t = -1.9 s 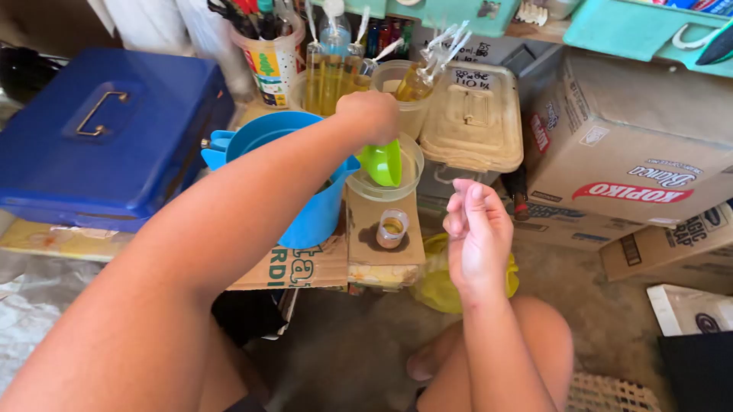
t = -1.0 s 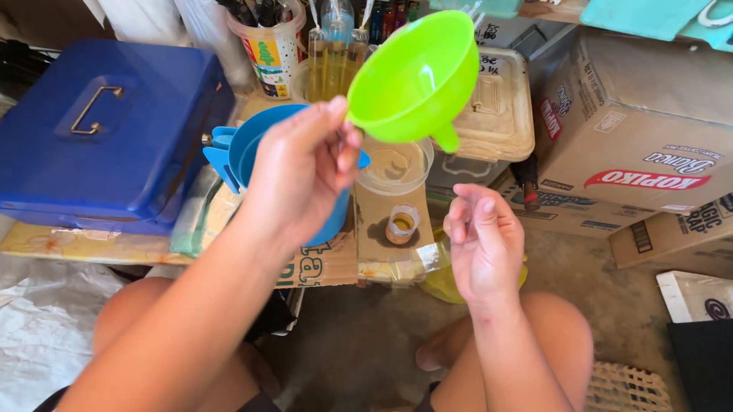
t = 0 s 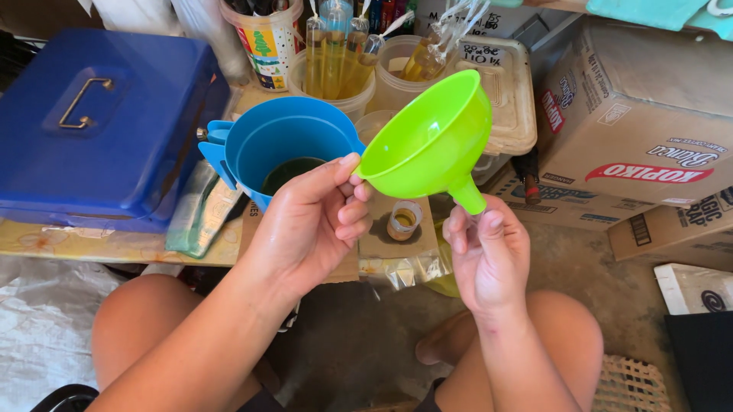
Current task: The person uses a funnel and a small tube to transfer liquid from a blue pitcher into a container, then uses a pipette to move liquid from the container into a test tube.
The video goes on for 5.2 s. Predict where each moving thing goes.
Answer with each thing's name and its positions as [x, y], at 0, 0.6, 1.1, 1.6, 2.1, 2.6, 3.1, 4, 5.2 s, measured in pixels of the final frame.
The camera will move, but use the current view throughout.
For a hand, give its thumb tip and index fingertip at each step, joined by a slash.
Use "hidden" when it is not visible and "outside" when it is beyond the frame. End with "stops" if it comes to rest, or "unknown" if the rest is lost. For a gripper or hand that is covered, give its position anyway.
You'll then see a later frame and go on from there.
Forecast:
green plastic funnel: [432, 141] [440, 159] [469, 174] [501, 192] [540, 194] [548, 199] [541, 202] [539, 191] [498, 170]
small translucent Yakult bottle: [403, 221] [403, 221] [403, 221] [403, 221] [403, 221] [403, 221] [402, 213] [470, 186] [537, 133]
narrow clear plastic bag: [412, 269] [412, 264] [432, 272] [439, 272] [443, 267] [457, 259] [456, 256] [462, 248] [452, 252]
left hand: [347, 158]/[356, 176] [360, 160]/[365, 182] [394, 164]/[387, 185] [432, 164]/[420, 183] [411, 199]/[401, 175] [402, 241]/[384, 205] [404, 236]/[391, 206] [445, 212]/[432, 177] [482, 110]/[491, 78]
right hand: [499, 217]/[466, 203] [479, 220]/[462, 203] [473, 229]/[458, 215] [485, 241]/[467, 230] [509, 237]/[494, 230] [507, 237]/[497, 229] [502, 238]/[493, 234] [507, 227]/[501, 218] [473, 209]/[465, 197]

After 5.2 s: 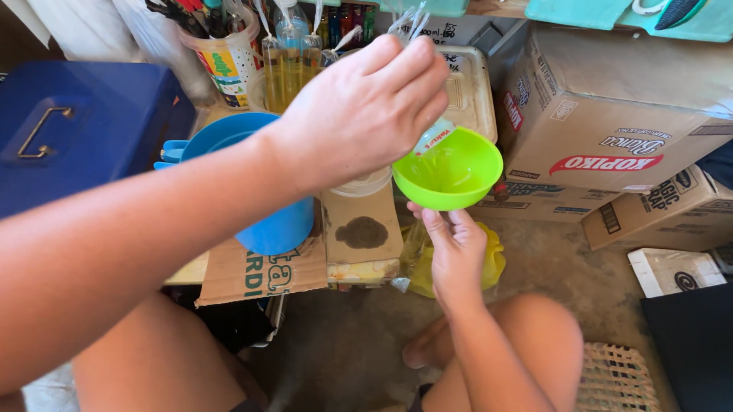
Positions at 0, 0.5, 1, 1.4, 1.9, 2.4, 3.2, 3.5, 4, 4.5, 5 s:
green plastic funnel: [448, 169] [433, 167] [433, 166] [434, 166] [436, 167] [437, 167] [435, 166] [433, 167] [431, 168] stops
small translucent Yakult bottle: [428, 133] [412, 140] [404, 138] [405, 139] [409, 145] [407, 144] [400, 148] [396, 150] [386, 149] [382, 149] [380, 143]
left hand: [411, 115]/[413, 85] [414, 104]/[423, 95] [408, 102]/[418, 94] [406, 101]/[421, 92] [411, 107]/[432, 97] [410, 109]/[430, 97] [410, 110]/[421, 100] [406, 112]/[414, 101] [398, 114]/[404, 104] [396, 117]/[396, 110] [393, 109]/[395, 98]
right hand: [428, 208]/[421, 197] [416, 202]/[408, 192] [414, 203]/[408, 191] [415, 203]/[409, 193] [418, 203]/[410, 194] [418, 204]/[411, 195] [416, 206]/[409, 196] stops

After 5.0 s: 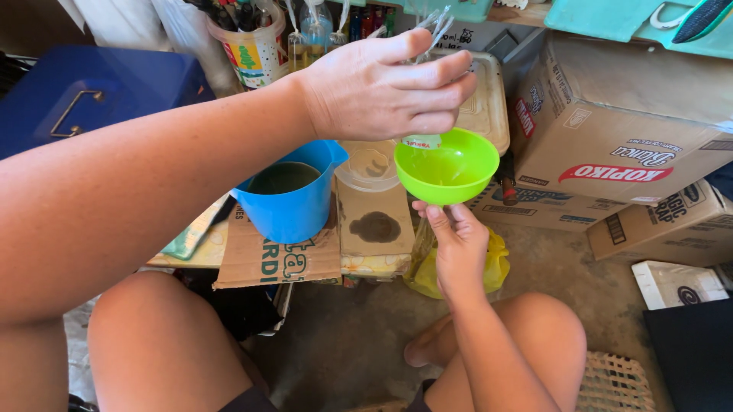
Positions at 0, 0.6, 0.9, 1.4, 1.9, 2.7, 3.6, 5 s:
small translucent Yakult bottle: [421, 136] [420, 146] [424, 156] [437, 152] [436, 152] [425, 150] stops
left hand: [423, 108]/[426, 98] [416, 118]/[409, 115] [416, 129]/[420, 124] [417, 123]/[424, 118] [425, 128]/[425, 120] [411, 122]/[413, 116] stops

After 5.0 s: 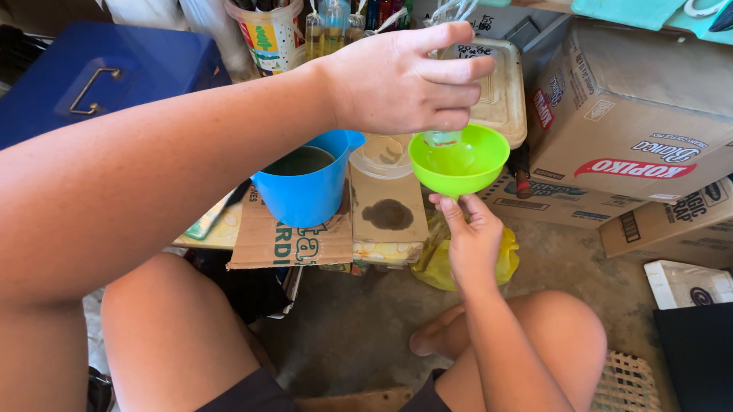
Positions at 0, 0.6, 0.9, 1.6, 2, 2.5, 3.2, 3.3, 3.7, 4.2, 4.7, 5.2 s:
green plastic funnel: [458, 160] [458, 160] [460, 161] [466, 168] [472, 171] [509, 184] [494, 195] [490, 197] [453, 208] [357, 218] [280, 211] [286, 211]
small translucent Yakult bottle: [442, 134] [442, 134] [442, 135] [440, 139] [460, 138] [467, 129] [403, 212] [400, 211] [393, 208] stops
narrow clear plastic bag: [434, 240] [434, 240] [436, 241] [437, 240] [440, 243] [450, 248] [440, 258] [437, 263] [411, 270] [329, 286] [277, 292] [280, 290]
left hand: [435, 108]/[431, 102] [433, 109]/[430, 102] [434, 109]/[429, 103] [436, 114]/[439, 108] [439, 122]/[446, 115] [446, 156]/[452, 110] [399, 234]/[390, 204] [396, 233]/[388, 204] [381, 252]/[371, 216] [281, 309]/[280, 296] [258, 279]/[246, 264] [247, 271]/[239, 271]
right hand: [444, 197]/[439, 189] [443, 198]/[438, 190] [445, 200]/[440, 190] [452, 206]/[448, 196] [457, 208]/[453, 198] [481, 216]/[474, 206] [471, 229]/[466, 219] [467, 229]/[461, 220] [435, 246]/[431, 231] [353, 255]/[344, 240] [285, 251]/[273, 246] [291, 251]/[279, 245]

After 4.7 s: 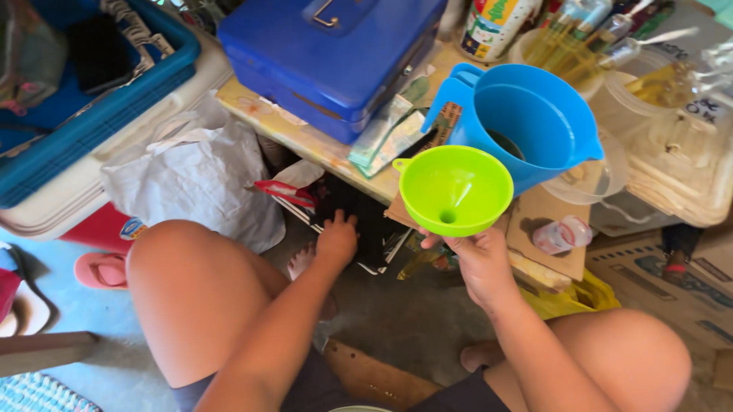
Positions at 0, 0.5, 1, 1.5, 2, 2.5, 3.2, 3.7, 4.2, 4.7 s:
green plastic funnel: [456, 191] [459, 193] [455, 195] [459, 199] [474, 199] [497, 201] [604, 214] [662, 234] outside outside
narrow clear plastic bag: [418, 262] [419, 261] [416, 257] [420, 267] [426, 266] [446, 267] [528, 282] [566, 304] [635, 313] [630, 295]
left hand: [360, 236]/[355, 217] [354, 223]/[346, 220] [349, 221]/[350, 211] [358, 225]/[352, 225] [367, 239]/[348, 210] [404, 187]/[405, 185] [555, 163]/[535, 189] [610, 170]/[579, 197] outside/[708, 191] outside
right hand: [445, 230]/[431, 219] [448, 232]/[434, 220] [446, 233]/[432, 224] [450, 238]/[435, 229] [458, 238]/[448, 224] [475, 243]/[466, 226] [563, 255]/[547, 242] [612, 272]/[591, 255] [709, 278]/[700, 253] [705, 254]/[692, 241]

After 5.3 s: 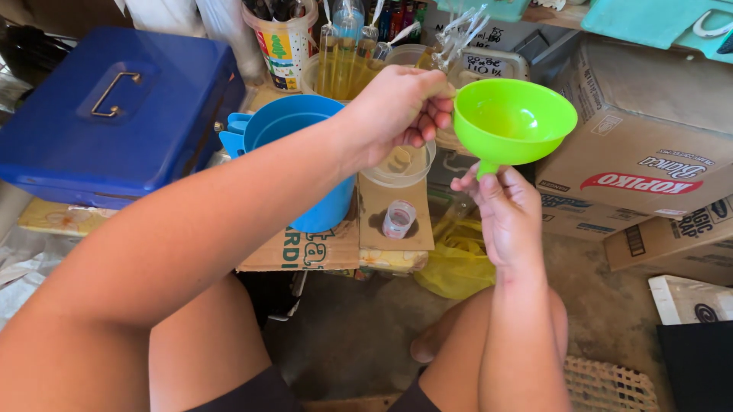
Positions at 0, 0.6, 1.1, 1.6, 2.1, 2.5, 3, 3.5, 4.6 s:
green plastic funnel: [513, 122] [509, 126] [505, 122] [435, 115] [395, 148] [393, 133] stops
narrow clear plastic bag: [450, 223] [450, 210] [447, 218] [452, 213] [460, 222] [463, 225] [445, 250] [384, 284] [255, 313]
left hand: [448, 87]/[444, 106] [454, 86]/[450, 106] [455, 86]/[454, 103] [412, 76]/[408, 93] [390, 111]/[384, 119] [464, 149]/[460, 143] [445, 222]/[451, 200] [375, 269]/[364, 245] [281, 267]/[281, 265]
right hand: [488, 174]/[475, 170] [471, 173]/[461, 169] [464, 170]/[460, 167] [469, 171]/[468, 168] [490, 173]/[493, 165] [487, 180]/[499, 166] [463, 209]/[474, 182] [407, 255]/[413, 210] [260, 290]/[264, 260]

